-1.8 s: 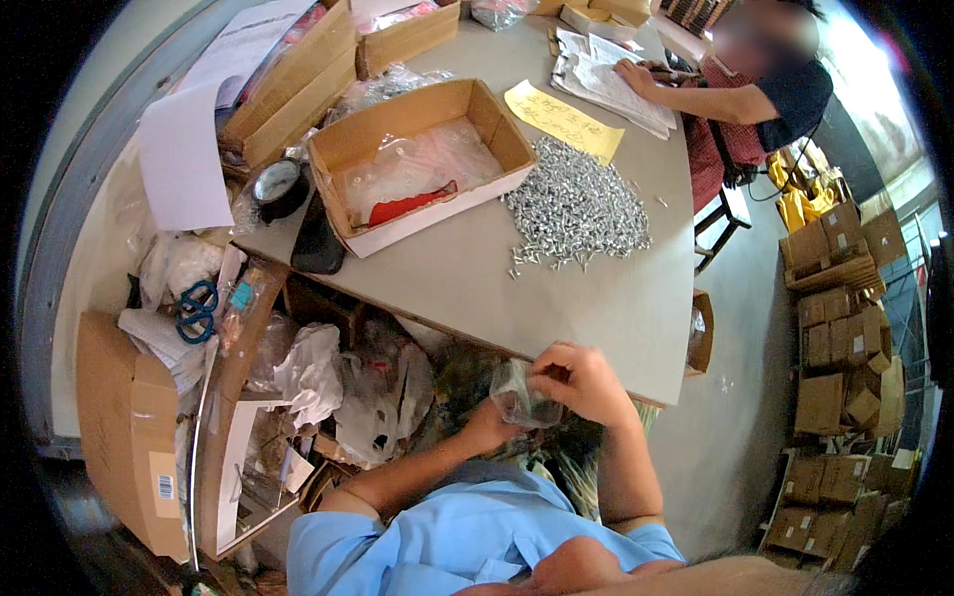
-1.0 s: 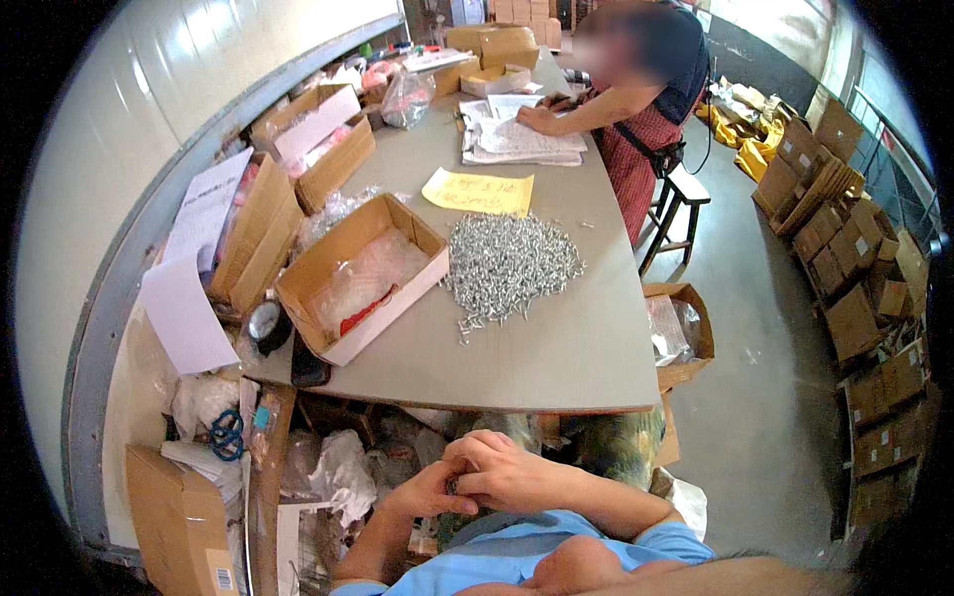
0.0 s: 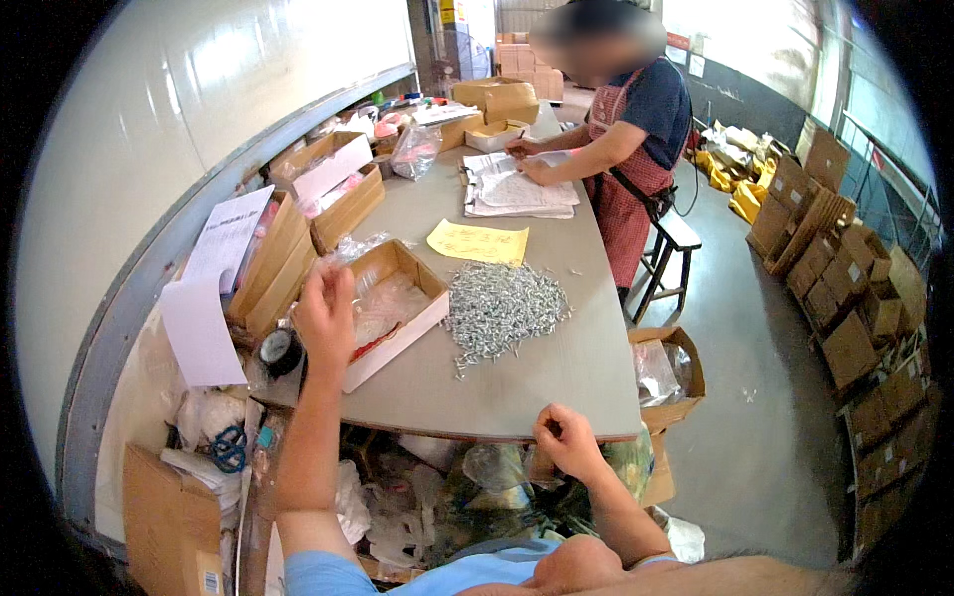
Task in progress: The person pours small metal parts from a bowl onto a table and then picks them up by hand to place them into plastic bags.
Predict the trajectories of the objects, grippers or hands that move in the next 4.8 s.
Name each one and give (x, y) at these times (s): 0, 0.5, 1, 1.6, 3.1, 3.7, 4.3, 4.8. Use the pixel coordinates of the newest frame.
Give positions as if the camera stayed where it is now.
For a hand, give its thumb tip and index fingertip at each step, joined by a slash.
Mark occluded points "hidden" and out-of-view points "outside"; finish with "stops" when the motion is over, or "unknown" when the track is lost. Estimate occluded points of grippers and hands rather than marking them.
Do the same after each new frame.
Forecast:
small clear plastic bag: hidden hidden hidden (375, 298) (512, 504) stops
left hand: (355, 283)/(353, 282) (641, 505)/(645, 478) (422, 306)/(421, 299) (372, 298)/(371, 294) (524, 505)/(523, 493) (529, 498)/(521, 493) stops
right hand: (535, 432)/(539, 429) (548, 427)/(555, 427) (549, 396)/(549, 381) (530, 417)/(513, 386) (538, 426)/(536, 415) (498, 419)/(496, 410) (526, 384)/(512, 360) (529, 415)/(524, 383)

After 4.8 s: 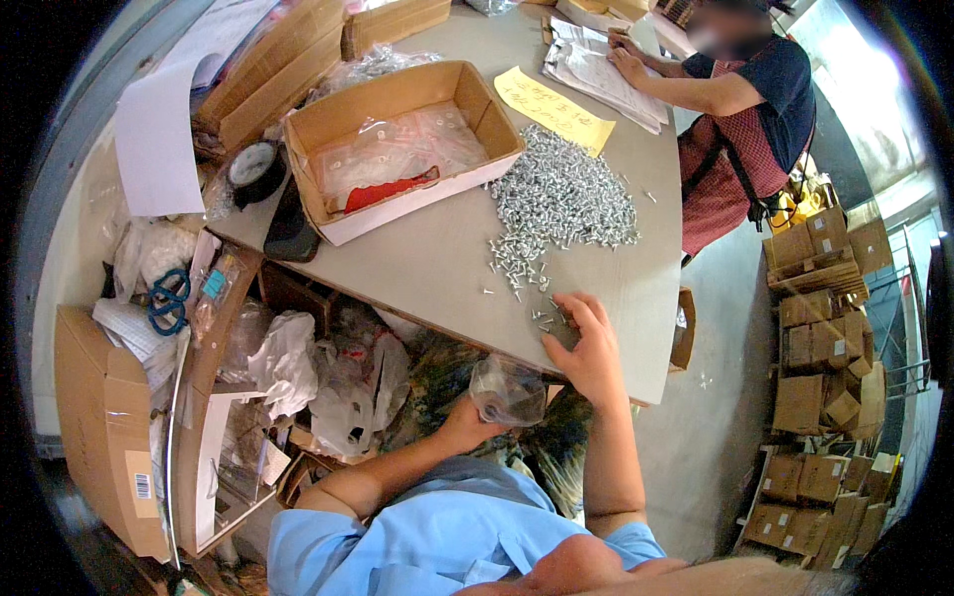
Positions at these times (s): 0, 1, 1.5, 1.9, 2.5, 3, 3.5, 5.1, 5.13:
small clear plastic bag: (493, 423) (495, 423) (497, 423) (496, 423) (496, 421) (485, 416) (452, 424) hidden hidden
left hand: (515, 425)/(506, 413) (511, 429)/(505, 414) (512, 429)/(507, 412) (512, 427)/(506, 413) (513, 426)/(506, 416) (512, 421)/(500, 406) (469, 461)/(476, 415) (380, 164)/(387, 154) (378, 163)/(383, 152)
right hand: (553, 338)/(563, 299) (544, 355)/(542, 335) (550, 295)/(551, 275) (539, 367)/(539, 352) (537, 318)/(541, 308) (523, 372)/(526, 366) (469, 441)/(457, 427) (530, 289)/(534, 244) (524, 290)/(526, 244)

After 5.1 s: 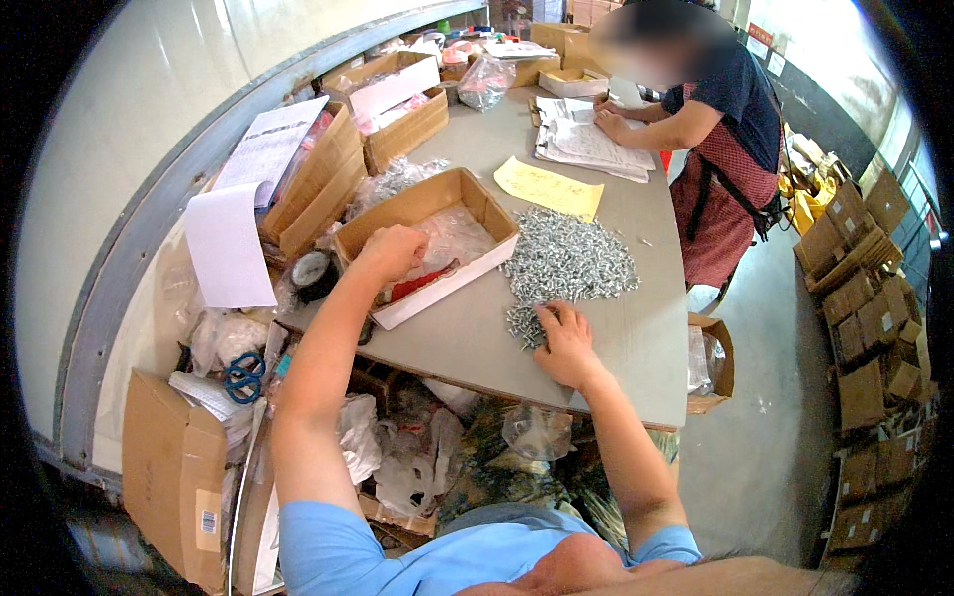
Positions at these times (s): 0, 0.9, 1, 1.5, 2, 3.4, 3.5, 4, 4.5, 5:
small clear plastic bag: (422, 249) (489, 452) (510, 476) (522, 475) (511, 475) (530, 468) stops
left hand: (410, 263)/(412, 254) (489, 455)/(488, 454) (508, 479)/(502, 478) (534, 482)/(536, 470) (524, 483)/(527, 473) (545, 470)/(538, 458) (547, 469)/(537, 459) (548, 471)/(543, 460) stops
right hand: (545, 349)/(540, 311) (574, 395)/(572, 357) (573, 396)/(573, 359) (571, 394)/(569, 357) (576, 452)/(579, 449) (584, 383)/(590, 365) (580, 381)/(584, 362) (579, 398)/(580, 383) (566, 377)/(566, 362) (566, 398)/(565, 379)

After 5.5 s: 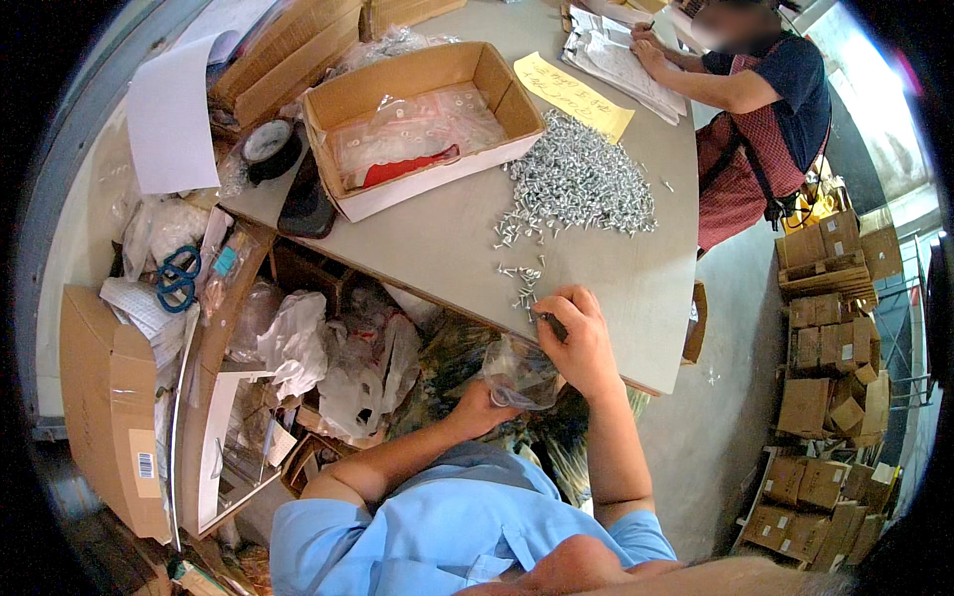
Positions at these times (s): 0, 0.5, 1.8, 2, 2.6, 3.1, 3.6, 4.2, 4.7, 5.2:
small clear plastic bag: (504, 405) (505, 406) (504, 405) (502, 405) (480, 393) (491, 403) (504, 400) hidden hidden hidden
small clear plastic bag: hidden hidden hidden hidden hidden hidden hidden hidden (409, 95) (448, 301)
left hand: (520, 409)/(516, 392) (522, 410)/(521, 387) (520, 410)/(522, 388) (519, 410)/(515, 391) (487, 407)/(478, 386) (489, 419)/(489, 388) (497, 392)/(495, 386) (391, 101)/(390, 100) (406, 94)/(403, 86) (457, 287)/(448, 292)
right hand: (549, 324)/(544, 307) (536, 334)/(536, 308) (544, 311)/(549, 298) (545, 353)/(546, 342) (531, 369)/(530, 358) (502, 426)/(508, 415) (521, 406)/(525, 396) (562, 330)/(568, 327) (578, 308)/(579, 289) (550, 272)/(530, 238)

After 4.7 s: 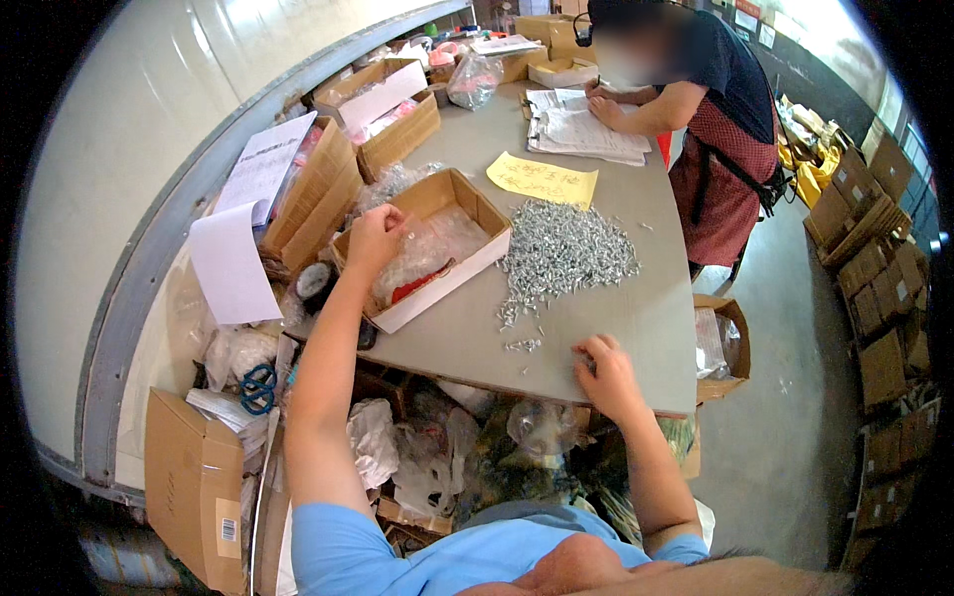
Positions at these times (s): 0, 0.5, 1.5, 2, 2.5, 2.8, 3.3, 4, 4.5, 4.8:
small clear plastic bag: (407, 226) (464, 378) (542, 464) (544, 460) stops
left hand: (404, 226)/(401, 220) (468, 366)/(463, 371) (557, 471)/(559, 449) (564, 463)/(554, 452) (567, 461)/(556, 446) (569, 461)/(558, 449) (568, 462)/(559, 442) (568, 463)/(561, 448) stops
right hand: (585, 361)/(581, 345) (555, 338)/(530, 315) (563, 351)/(554, 323) (566, 349)/(564, 338) (549, 348)/(536, 333) (549, 347)/(539, 335) (547, 345)/(539, 334) (536, 361)/(527, 347) stops

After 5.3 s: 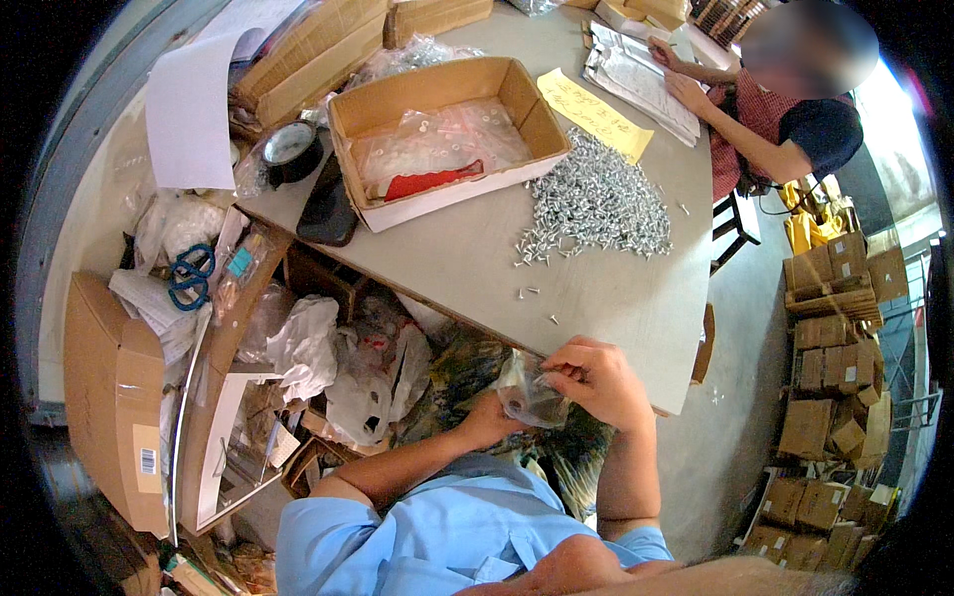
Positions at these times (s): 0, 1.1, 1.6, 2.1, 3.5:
left hand: (539, 424)/(524, 411) (540, 425)/(531, 410) (538, 425)/(528, 413) (533, 408)/(521, 396) (516, 424)/(508, 414)
right hand: (561, 366)/(559, 352) (555, 309)/(551, 297) (553, 290)/(555, 280) (548, 362)/(551, 353) (532, 439)/(536, 433)

